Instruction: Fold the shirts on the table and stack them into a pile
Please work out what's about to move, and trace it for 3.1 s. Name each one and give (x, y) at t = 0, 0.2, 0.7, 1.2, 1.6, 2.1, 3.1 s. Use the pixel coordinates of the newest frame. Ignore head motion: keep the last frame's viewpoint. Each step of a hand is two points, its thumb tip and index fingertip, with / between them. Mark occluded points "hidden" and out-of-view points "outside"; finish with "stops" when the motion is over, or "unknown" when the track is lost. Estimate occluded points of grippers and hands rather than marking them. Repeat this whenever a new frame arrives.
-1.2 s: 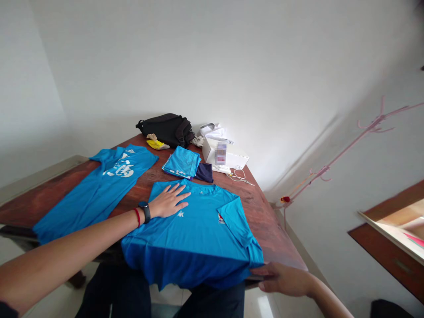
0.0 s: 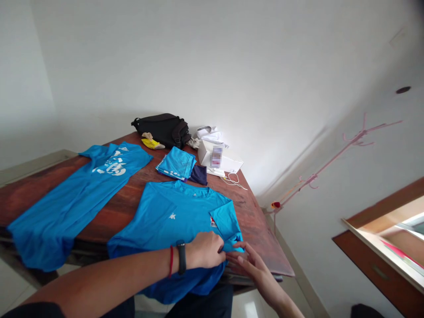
left hand: (223, 254)/(218, 257) (223, 255)/(219, 259) (230, 257)/(221, 259) (227, 286)/(208, 276) (222, 260)/(210, 268) (227, 262)/(222, 253) (215, 279)/(215, 235)
right hand: (240, 256)/(232, 251) (225, 279)/(221, 280) (216, 292)/(214, 280) (233, 263)/(225, 257) (212, 296)/(216, 291) (212, 273)/(206, 272) (206, 259)/(214, 263)

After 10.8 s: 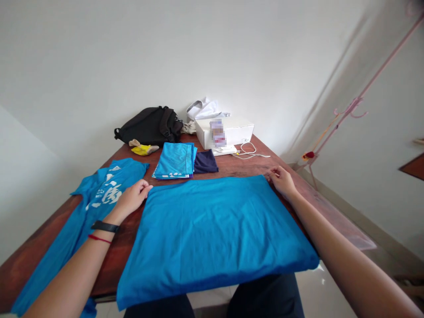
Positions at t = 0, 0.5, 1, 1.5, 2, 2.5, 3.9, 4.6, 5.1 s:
left hand: (152, 186)/(147, 192) (151, 185)/(148, 188) (150, 185)/(148, 182) (150, 186)/(148, 183) stops

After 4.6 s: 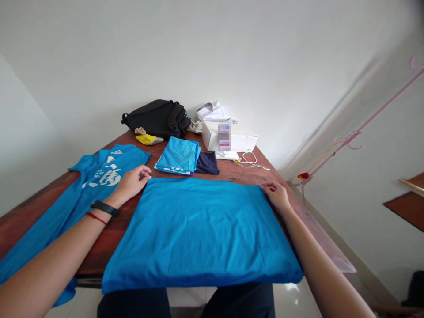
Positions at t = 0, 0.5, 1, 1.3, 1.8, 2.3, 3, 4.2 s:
left hand: (152, 177)/(150, 173) (152, 177)/(151, 174) (153, 177)/(151, 174) (154, 174)/(151, 173) (157, 173)/(153, 173) (161, 176)/(157, 175) stops

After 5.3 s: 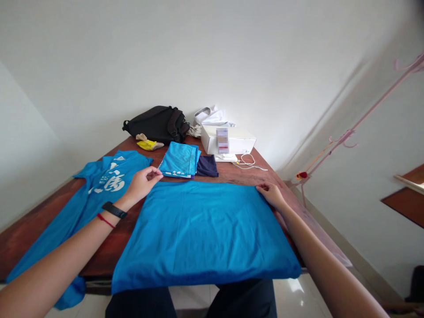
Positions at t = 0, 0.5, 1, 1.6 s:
left hand: (165, 174)/(162, 175) (188, 229)/(191, 208) (174, 238)/(178, 216) (130, 280)/(145, 258)
right hand: (257, 186)/(257, 186) (194, 237)/(195, 213) (248, 232)/(245, 213) (286, 271)/(287, 254)

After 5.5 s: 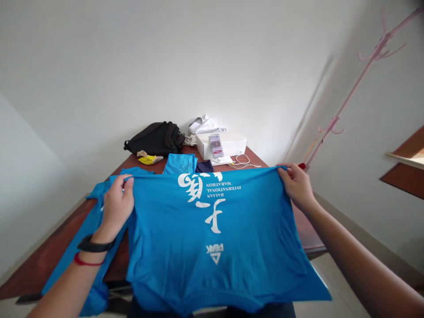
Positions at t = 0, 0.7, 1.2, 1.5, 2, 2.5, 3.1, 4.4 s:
blue marathon T-shirt: (215, 238) (208, 207) (204, 217) stops
left hand: (132, 179)/(133, 177) (150, 178)/(148, 177) (134, 232)/(140, 229) (130, 247)/(141, 245) (125, 252)/(139, 249) (207, 210)/(208, 195) (195, 223)/(186, 204) (187, 225)/(182, 207)
right hand: (272, 169)/(271, 169) (255, 168)/(258, 169) (277, 216)/(277, 218) (283, 224)/(279, 224) (286, 231)/(280, 228) (228, 208)/(222, 199) (243, 207)/(244, 195) (254, 197)/(260, 195)

